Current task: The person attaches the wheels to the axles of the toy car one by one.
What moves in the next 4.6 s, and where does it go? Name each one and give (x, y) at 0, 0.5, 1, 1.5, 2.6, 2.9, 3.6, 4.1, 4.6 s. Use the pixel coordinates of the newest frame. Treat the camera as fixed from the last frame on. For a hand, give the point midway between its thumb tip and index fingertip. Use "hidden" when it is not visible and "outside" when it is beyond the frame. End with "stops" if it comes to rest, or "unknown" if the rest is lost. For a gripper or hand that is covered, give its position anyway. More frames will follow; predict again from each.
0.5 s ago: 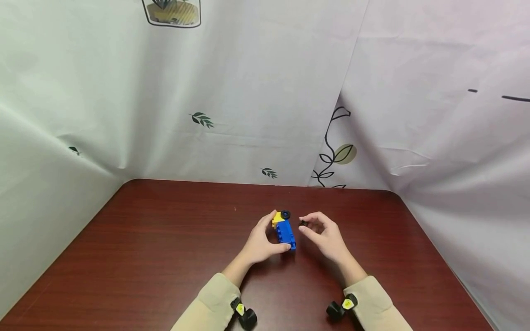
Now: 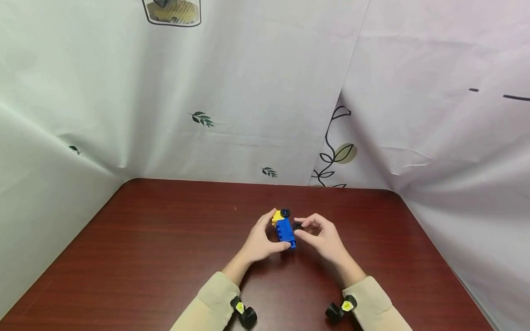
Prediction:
small black toy wheel: (298, 226) (293, 232) (293, 234) (295, 235) (295, 238) (295, 238) (295, 238) (291, 228) (287, 221)

